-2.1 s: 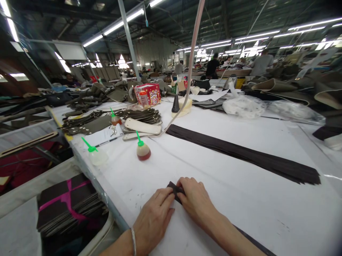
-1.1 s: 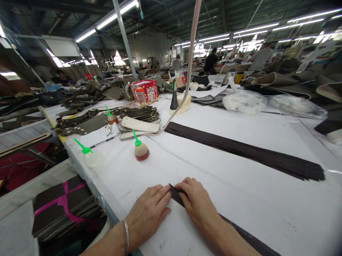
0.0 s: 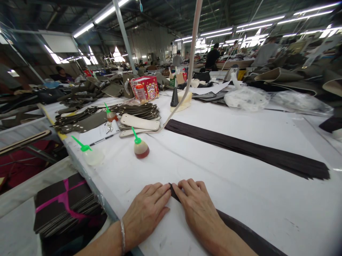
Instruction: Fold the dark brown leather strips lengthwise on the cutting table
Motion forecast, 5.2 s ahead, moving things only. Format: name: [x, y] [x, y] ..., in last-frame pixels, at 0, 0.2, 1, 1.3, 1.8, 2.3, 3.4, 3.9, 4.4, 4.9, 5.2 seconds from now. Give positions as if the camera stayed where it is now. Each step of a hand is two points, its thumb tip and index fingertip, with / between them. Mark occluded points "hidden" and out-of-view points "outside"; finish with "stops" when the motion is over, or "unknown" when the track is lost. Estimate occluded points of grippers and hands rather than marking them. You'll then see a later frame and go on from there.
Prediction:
dark brown leather strip: [223, 218] [224, 218] [222, 218] [230, 224] [240, 230] [248, 235] [206, 217] [225, 230] outside outside outside
left hand: [166, 205]/[173, 192] [165, 206]/[173, 192] [160, 201]/[167, 189] [165, 194]/[172, 196] [167, 191]/[179, 188] [166, 194]/[180, 189] [165, 197]/[190, 196] [193, 208]/[215, 202] [219, 237]/[241, 227] [218, 242]/[245, 235] [229, 246]/[251, 239]
right hand: [180, 197]/[171, 186] [181, 197]/[172, 186] [184, 198]/[167, 183] [185, 198]/[172, 181] [191, 197]/[183, 199] [191, 202]/[185, 202] [226, 229]/[217, 227] [242, 242]/[234, 243] [256, 253]/[248, 251] outside outside

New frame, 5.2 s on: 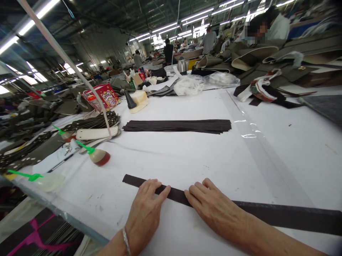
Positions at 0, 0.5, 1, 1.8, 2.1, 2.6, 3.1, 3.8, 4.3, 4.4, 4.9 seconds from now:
dark brown leather strip: [184, 197] [194, 201] [207, 205] [223, 211] [225, 213] [209, 205] [206, 205] [201, 205] [203, 205] [202, 206] [210, 209]
left hand: [158, 197]/[172, 186] [176, 205]/[189, 191] [175, 207]/[195, 193] [202, 218]/[216, 208] [204, 227]/[213, 211] [196, 223]/[207, 211] [195, 224]/[207, 211] [177, 202]/[188, 193] [178, 202]/[188, 192] [178, 203]/[189, 192] [177, 206]/[198, 195]
right hand: [198, 200]/[192, 203] [205, 203]/[201, 205] [223, 209]/[219, 213] [233, 208]/[231, 209] [283, 225]/[289, 232] [213, 204]/[212, 201] [204, 194]/[204, 196] [209, 208]/[209, 204] [213, 208]/[205, 207] [214, 209]/[205, 205] [228, 213]/[217, 211]

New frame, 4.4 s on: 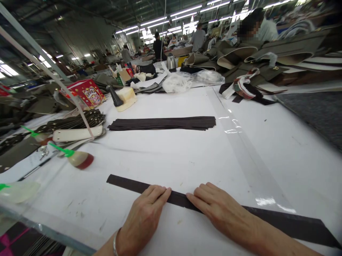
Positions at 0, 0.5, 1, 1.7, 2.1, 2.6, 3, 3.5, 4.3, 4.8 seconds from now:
dark brown leather strip: [186, 201] [193, 203] [198, 205] [212, 209] [223, 212] [227, 214] [219, 214] [220, 214] [227, 217] [230, 219]
left hand: [163, 200]/[173, 189] [162, 203]/[182, 192] [166, 203]/[189, 194] [184, 213]/[204, 200] [184, 215]/[216, 203] [184, 214]/[218, 205] [242, 232]/[265, 220] [235, 231]/[273, 223] [237, 232]/[276, 225] [234, 231]/[275, 226]
right hand: [197, 203]/[188, 201] [208, 206]/[199, 204] [214, 209]/[206, 207] [233, 216]/[226, 214] [253, 221]/[243, 219] [282, 231]/[270, 231] [283, 234]/[271, 228] [323, 249]/[298, 236] outside/[335, 244] outside

